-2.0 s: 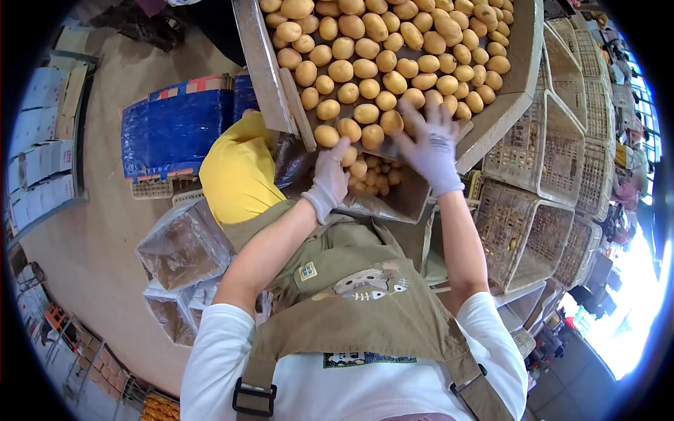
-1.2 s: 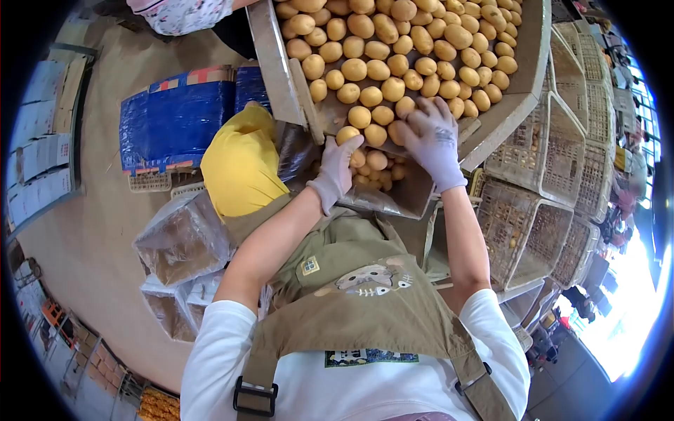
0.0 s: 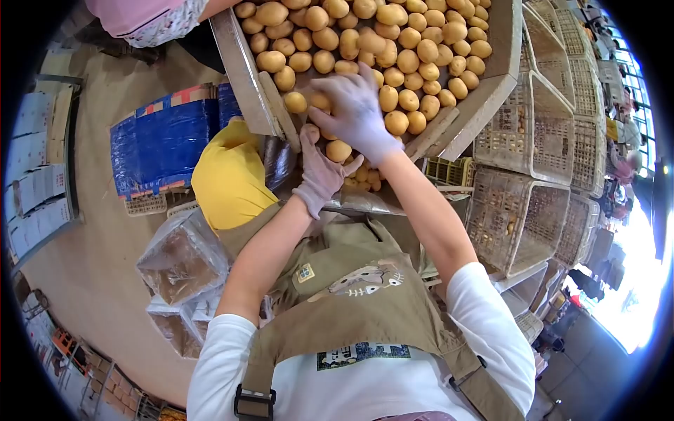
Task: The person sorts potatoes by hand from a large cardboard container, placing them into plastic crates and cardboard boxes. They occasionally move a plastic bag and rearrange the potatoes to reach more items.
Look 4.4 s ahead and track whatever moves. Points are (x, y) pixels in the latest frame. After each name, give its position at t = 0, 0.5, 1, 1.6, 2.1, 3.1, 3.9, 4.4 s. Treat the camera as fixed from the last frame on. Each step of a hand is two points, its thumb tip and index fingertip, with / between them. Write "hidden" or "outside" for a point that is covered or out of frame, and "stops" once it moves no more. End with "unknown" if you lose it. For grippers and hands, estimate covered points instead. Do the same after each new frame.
yellow potato: (321, 102) (532, 160) hidden hidden hidden hidden hidden hidden
yellow potato: hidden hidden hidden hidden hidden hidden (459, 89) (458, 68)
left hand: (309, 125)/(332, 119) (307, 124)/(337, 122) (309, 128)/(322, 130) (321, 128)/(327, 129) (322, 131)/(332, 126) (307, 125)/(337, 120) (315, 124)/(341, 120) (313, 126)/(340, 121)
right hand: (317, 107)/(317, 83) (515, 162)/(523, 148) (388, 143)/(394, 122) (384, 129)/(388, 107) (371, 150)/(367, 124) (345, 115)/(342, 99) (397, 136)/(402, 118) (456, 65)/(458, 53)

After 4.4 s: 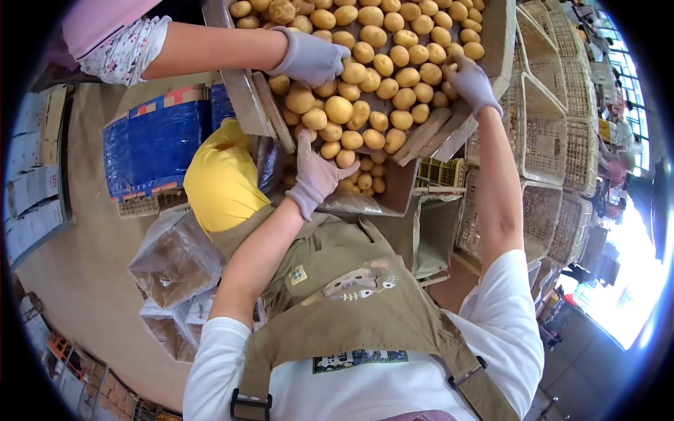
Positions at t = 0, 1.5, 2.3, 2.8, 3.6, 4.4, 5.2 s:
left hand: (307, 126)/(332, 122) (322, 139)/(328, 132) (308, 137)/(323, 133) (302, 132)/(324, 130) (308, 127)/(322, 130) (303, 128)/(323, 126) (300, 127)/(334, 122)
right hand: (449, 66)/(450, 55) (344, 140)/(338, 117) (369, 127)/(369, 114) (371, 133)/(373, 106) (373, 123)/(376, 108) (380, 118)/(380, 97) (371, 144)/(373, 123)

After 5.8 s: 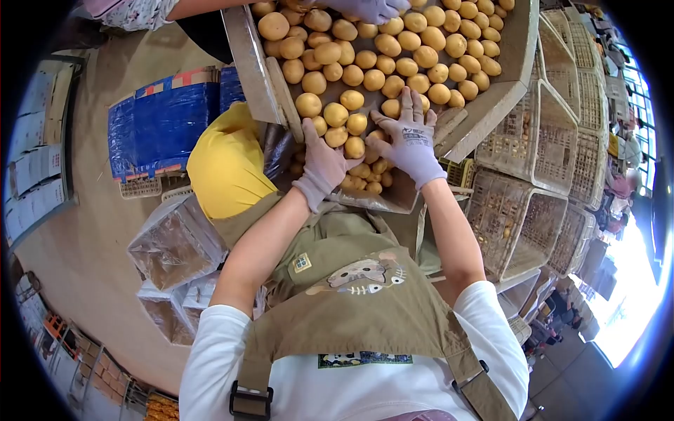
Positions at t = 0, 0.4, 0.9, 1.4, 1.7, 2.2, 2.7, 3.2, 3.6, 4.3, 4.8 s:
yellow potato: hidden (396, 144) (396, 144) (394, 144) (571, 147) hidden hidden hidden hidden hidden hidden
yellow potato: hidden hidden hidden hidden hidden hidden hidden (433, 52) (433, 52) (416, 58) hidden
left hand: (306, 118)/(344, 113) (313, 117)/(345, 114) (312, 121)/(343, 116) (313, 116)/(352, 113) (314, 117)/(349, 112) (319, 119)/(342, 121) (308, 117)/(341, 119) (329, 125)/(338, 126) (302, 117)/(337, 117) (310, 115)/(345, 113) (311, 113)/(348, 113)
right hand: (373, 140)/(376, 113) (380, 87)/(379, 68) (513, 102)/(518, 94) (393, 142)/(390, 127) (503, 126)/(523, 103) (450, 85)/(443, 73) (454, 104)/(445, 89) (408, 128)/(414, 103) (360, 146)/(357, 112) (409, 73)/(408, 55) (430, 186)/(438, 163)

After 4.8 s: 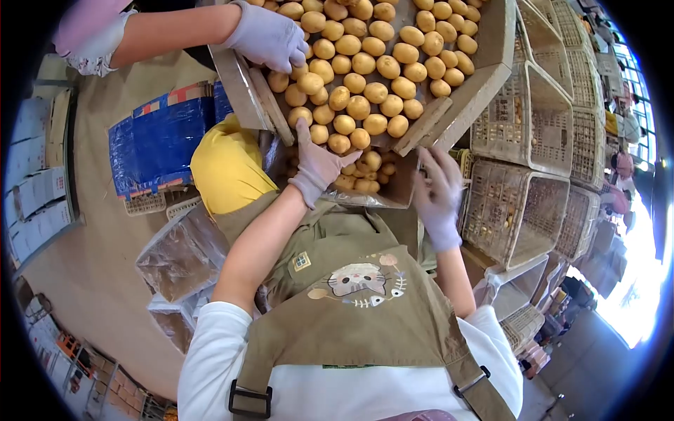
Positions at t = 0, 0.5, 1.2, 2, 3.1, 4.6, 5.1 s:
yellow potato: hidden hidden hidden hidden (362, 32) (458, 90) hidden
left hand: (298, 117)/(335, 113) (313, 126)/(319, 122) (294, 117)/(333, 114) (294, 119)/(329, 114) (300, 115)/(334, 109) stops
right hand: (418, 176)/(424, 152) (372, 110)/(375, 86) (343, 146)/(340, 118) (372, 102)/(374, 79) (363, 40)/(361, 19) (466, 95)/(456, 74) (421, 151)/(429, 125)

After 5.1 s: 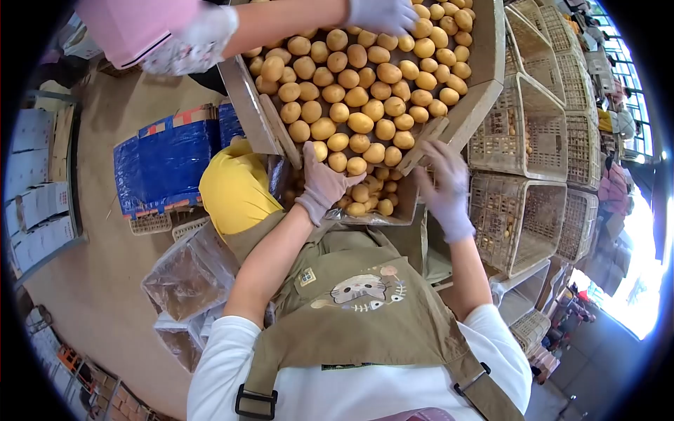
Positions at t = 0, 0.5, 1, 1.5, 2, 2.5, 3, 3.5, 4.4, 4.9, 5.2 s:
yellow potato: (421, 98) (401, 88) hidden hidden hidden hidden hidden hidden hidden hidden hidden
round yellow potato: hidden hidden hidden hidden (416, 80) (422, 61) (506, 192) hidden hidden hidden hidden
left hand: (308, 141)/(342, 134) (305, 144)/(339, 136) (356, 168)/(332, 137) (324, 148)/(330, 148) (310, 142)/(327, 143) (316, 145)/(335, 142) (319, 142)/(338, 140) (317, 144)/(339, 142) (315, 142)/(340, 139) (327, 156)/(329, 154) (300, 143)/(322, 143)
right hand: (422, 171)/(428, 146) (400, 90)/(412, 72) (430, 185)/(435, 168) (367, 141)/(372, 120) (364, 159)/(362, 122) (415, 67)/(425, 52) (514, 196)/(513, 189) (513, 181)/(519, 172) (501, 85)/(515, 69) (382, 158)/(387, 135) (366, 156)/(367, 128)

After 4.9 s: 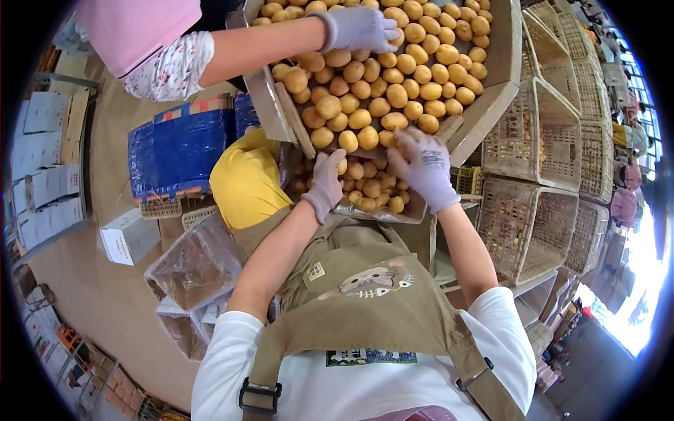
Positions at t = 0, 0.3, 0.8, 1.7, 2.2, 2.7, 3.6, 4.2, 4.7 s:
small yellow potato: hidden hidden hidden (339, 115) (337, 116) (463, 214) hidden hidden hidden
left hand: (340, 148)/(342, 147) (314, 133)/(336, 135) (316, 132)/(342, 131) (315, 133)/(342, 130) (313, 131)/(353, 132) unknown
right hand: (395, 153)/(400, 129) (378, 150)/(381, 122) (381, 145)/(380, 116) (376, 150)/(375, 123) (343, 127)/(338, 107) (457, 216)/(465, 196) (378, 149)/(379, 116) (379, 149)/(380, 116) (383, 145)/(383, 122)

